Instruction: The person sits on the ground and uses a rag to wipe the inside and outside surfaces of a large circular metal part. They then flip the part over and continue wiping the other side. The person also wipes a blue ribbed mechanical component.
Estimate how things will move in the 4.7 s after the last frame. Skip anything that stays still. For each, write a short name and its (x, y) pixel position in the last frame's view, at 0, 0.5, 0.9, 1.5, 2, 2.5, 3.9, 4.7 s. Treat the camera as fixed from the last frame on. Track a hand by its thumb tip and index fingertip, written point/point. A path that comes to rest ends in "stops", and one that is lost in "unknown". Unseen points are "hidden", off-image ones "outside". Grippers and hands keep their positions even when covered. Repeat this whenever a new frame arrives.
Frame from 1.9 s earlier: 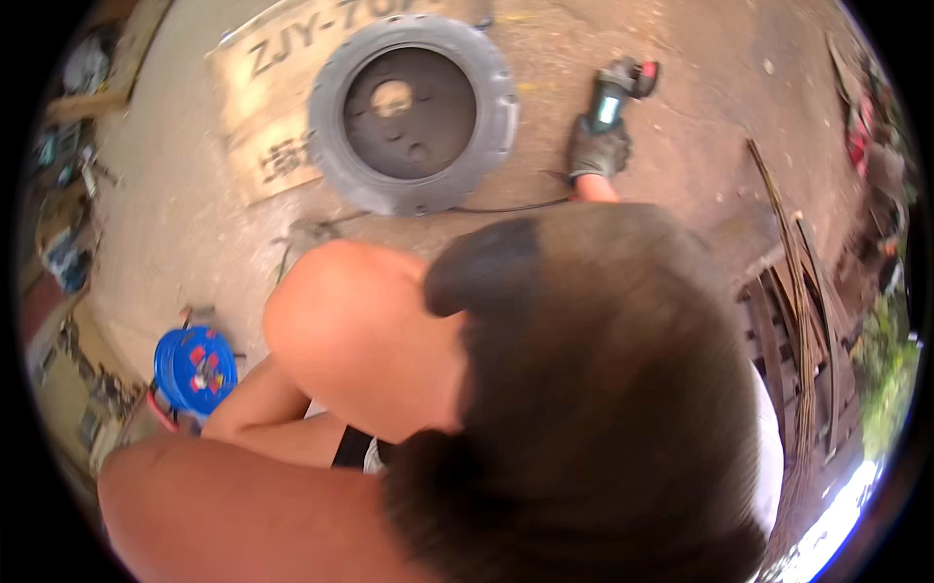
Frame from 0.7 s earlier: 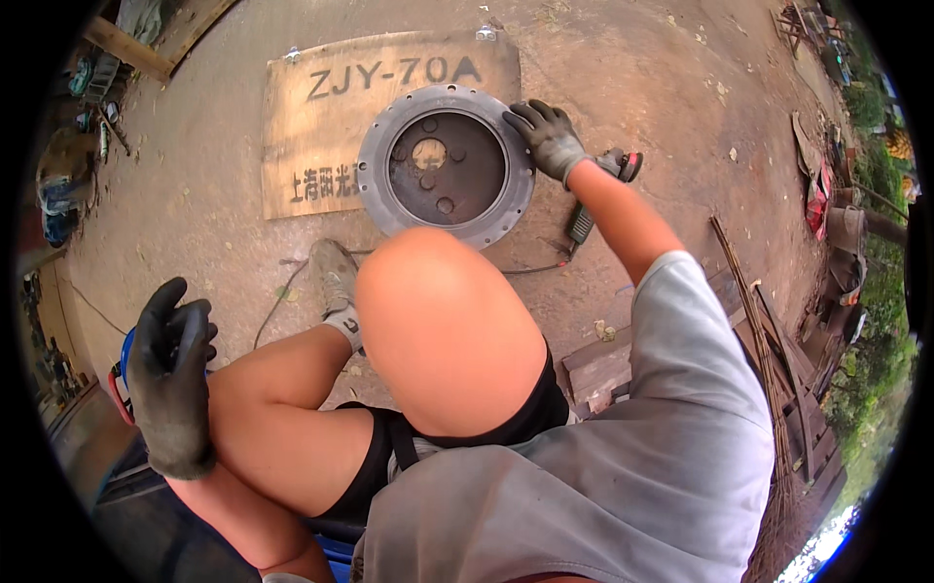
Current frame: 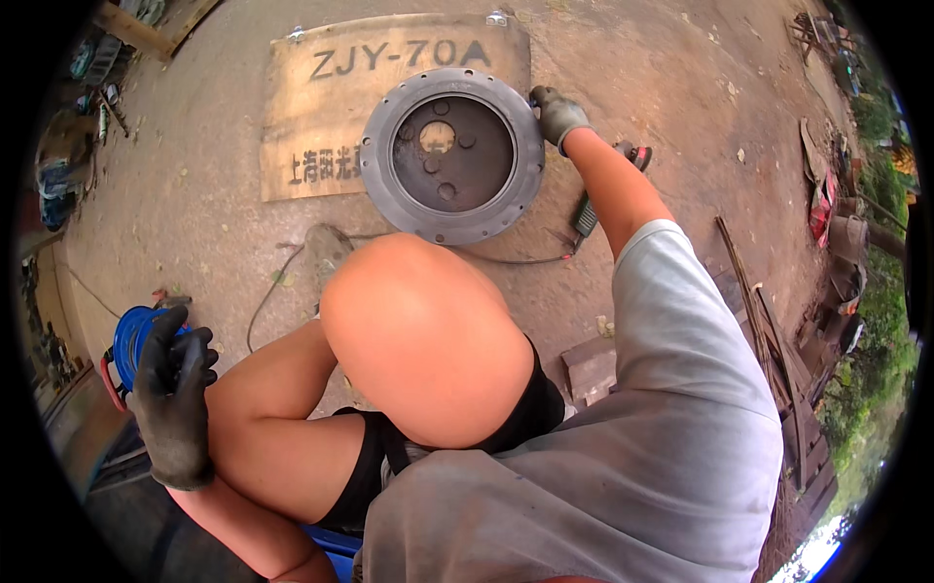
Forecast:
round flanged metal housing: (452, 154) (470, 170) (474, 169) (469, 161) (469, 161) (469, 161) hidden hidden
left hand: (194, 345)/(182, 311) (196, 336)/(183, 298) (201, 290)/(191, 256) (216, 266)/(200, 246) (283, 239)/(257, 200) (264, 62)/(263, 63) (105, 440)/(113, 445) (65, 400)/(70, 399)
right hand: (539, 114)/(535, 101) (532, 228)/(543, 231) (522, 247)/(528, 249) (532, 238)/(527, 240) (546, 245)/(555, 233) (611, 281)/(615, 255) unknown

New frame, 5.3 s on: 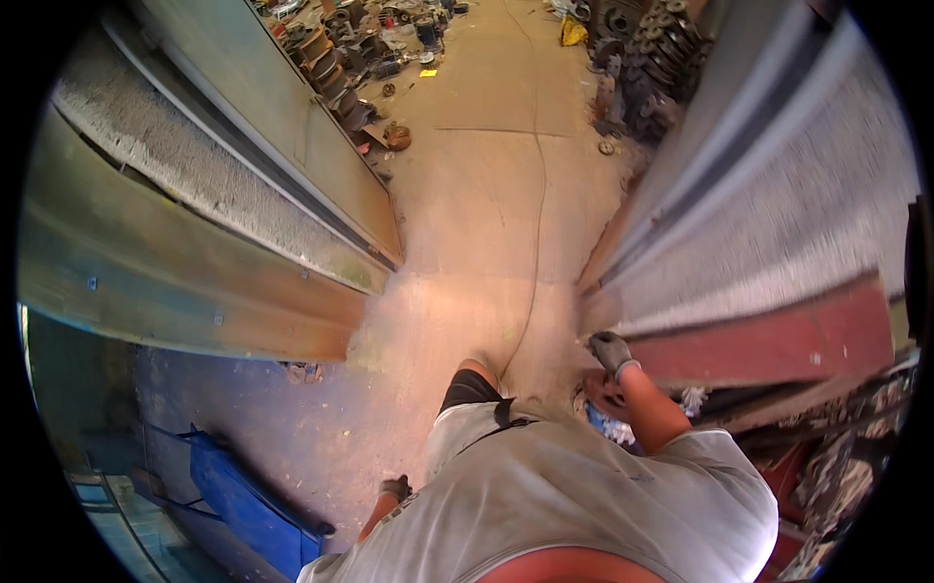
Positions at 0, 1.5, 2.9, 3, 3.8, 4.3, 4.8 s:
gray-brown rag: hidden (407, 89) (397, 72) (389, 64) (449, 76) (526, 148) (447, 246)
left hand: (418, 463)/(419, 472) (406, 123)/(394, 130) (388, 62)/(386, 73) (379, 55)/(382, 64) (467, 78)/(463, 85) (525, 141)/(516, 141) (434, 221)/(426, 251)
right hand: (604, 343)/(604, 342) (561, 49)/(581, 45) (511, 42)/(516, 43) (478, 35)/(485, 35) (415, 54)/(412, 63) (402, 106)/(401, 113) (405, 237)/(427, 242)

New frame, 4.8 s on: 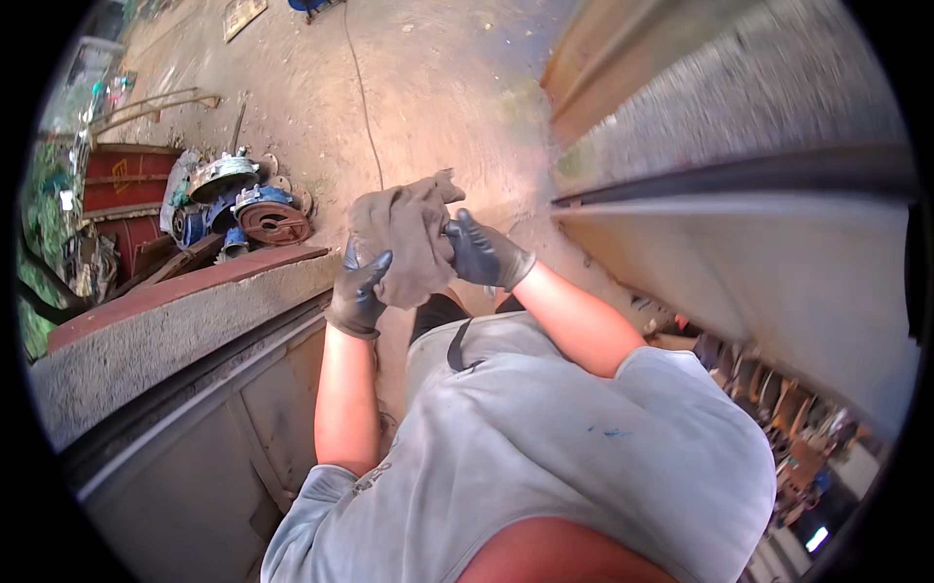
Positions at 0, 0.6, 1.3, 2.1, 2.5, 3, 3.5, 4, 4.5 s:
gray-brown rag: (404, 238) (357, 39) outside outside outside outside outside outside outside
left hand: (387, 252)/(385, 209) (330, 53)/(334, 59) outside outside outside outside outside outside outside
right hand: (462, 213)/(429, 226) outside outside outside outside outside outside outside outside

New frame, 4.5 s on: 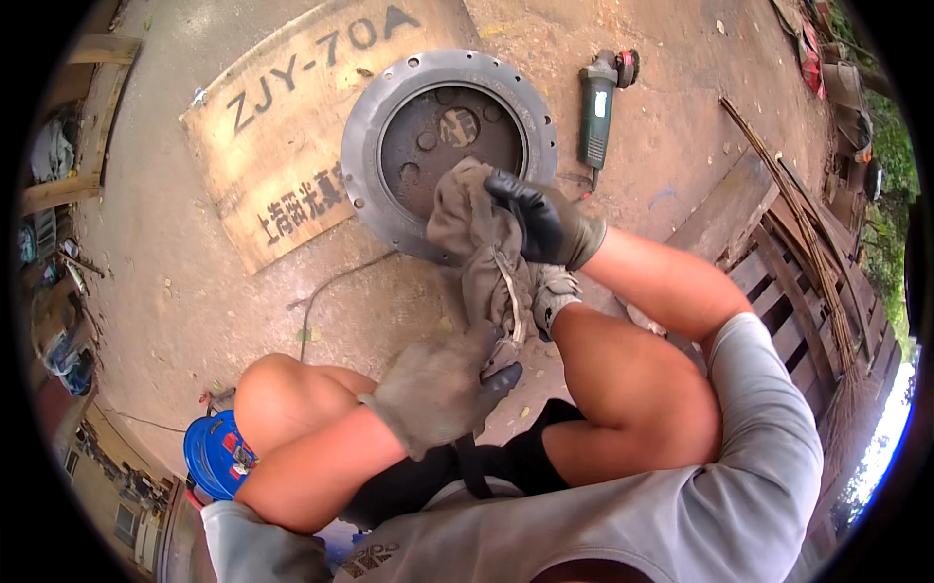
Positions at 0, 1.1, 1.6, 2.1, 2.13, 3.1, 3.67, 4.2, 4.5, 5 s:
gray-brown rag: (486, 251) (442, 232) (447, 243) (442, 239) (443, 241) (445, 229) (448, 247) (433, 242) (422, 237) (436, 242)
left hand: (507, 373)/(486, 341) (441, 333)/(429, 295) (440, 341)/(432, 310) (434, 348)/(432, 316) (434, 349)/(432, 318) (435, 363)/(442, 328) (454, 377)/(457, 343) (440, 366)/(441, 334) (433, 348)/(429, 316) (441, 356)/(439, 324)
right hand: (490, 184)/(461, 193) (432, 194)/(415, 181) (422, 185)/(423, 176) (421, 182)/(412, 171) (421, 180)/(411, 170) (484, 163)/(467, 155) (462, 176)/(460, 171) (430, 162)/(428, 157) (422, 154)/(433, 130) (434, 174)/(436, 155)

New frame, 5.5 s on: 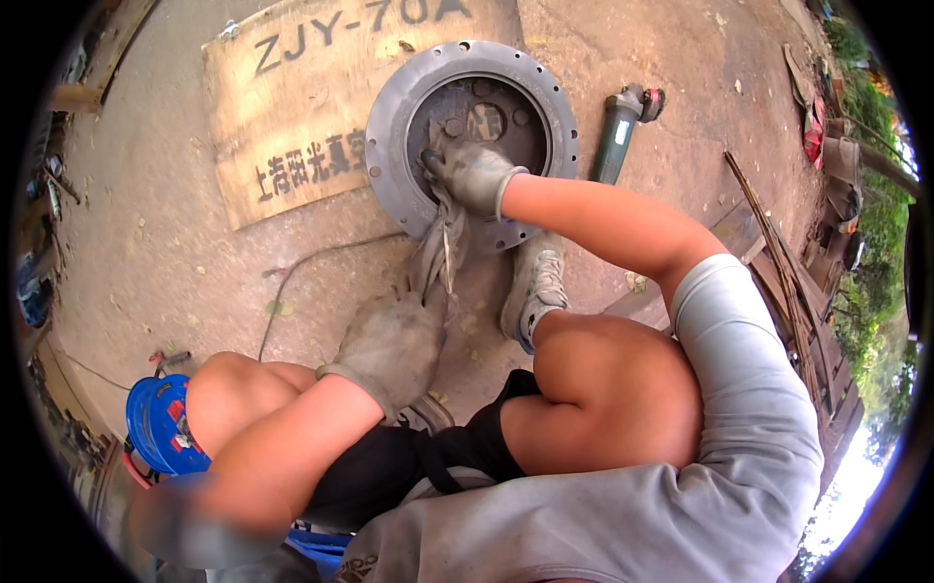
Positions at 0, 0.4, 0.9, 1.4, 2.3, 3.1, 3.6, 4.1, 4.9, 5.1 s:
gray-brown rag: (445, 233) (437, 239) (436, 237) (468, 233) (479, 232) (451, 225) (454, 235) (437, 231) (457, 231) (459, 226)
left hand: (431, 335)/(432, 302) (432, 330)/(435, 295) (428, 338)/(436, 295) (422, 321)/(423, 267) (432, 200)/(441, 198) (371, 160)/(382, 168) (386, 155)/(393, 161) (499, 267)/(483, 253) (467, 330)/(453, 297) (464, 333)/(452, 298)
right hand: (450, 180)/(438, 166) (434, 175)/(440, 167) (447, 177)/(431, 154) (516, 213)/(503, 198) (485, 267)/(483, 191) (493, 244)/(476, 191) (499, 226)/(462, 229) (452, 235)/(451, 222) (447, 165)/(447, 161) (446, 170)/(441, 161)

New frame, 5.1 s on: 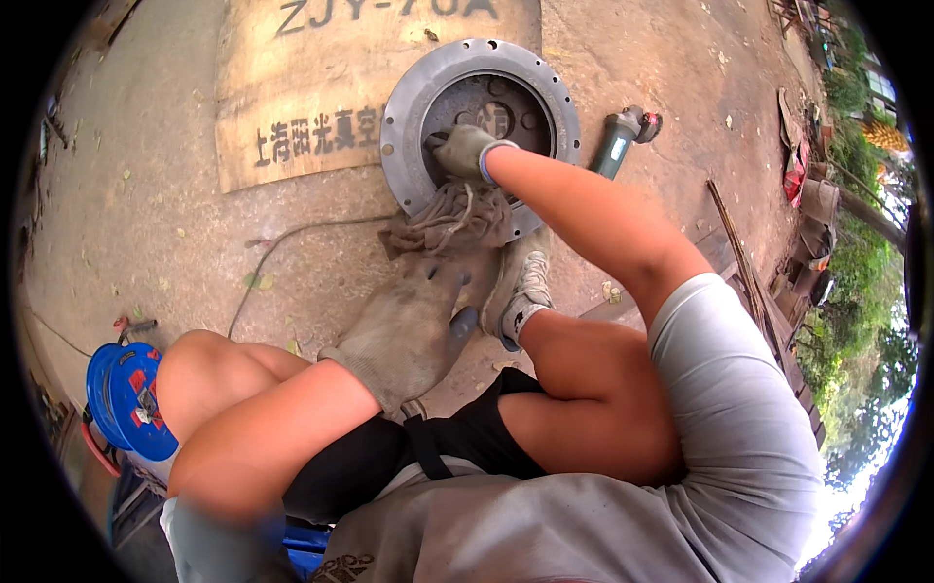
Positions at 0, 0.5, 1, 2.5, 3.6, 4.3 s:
gray-brown rag: (452, 219) (436, 218) (447, 220) (463, 209) (455, 262) (431, 265)
left hand: (468, 317)/(457, 282) (475, 330)/(472, 296) (479, 330)/(479, 291) (444, 324)/(438, 290) (383, 313)/(393, 308) (384, 317)/(402, 299)
right hand: (448, 162)/(443, 153) (444, 169)/(432, 146) (439, 158)/(445, 152) (497, 160)/(478, 159) (508, 259)/(518, 213) (463, 257)/(454, 225)

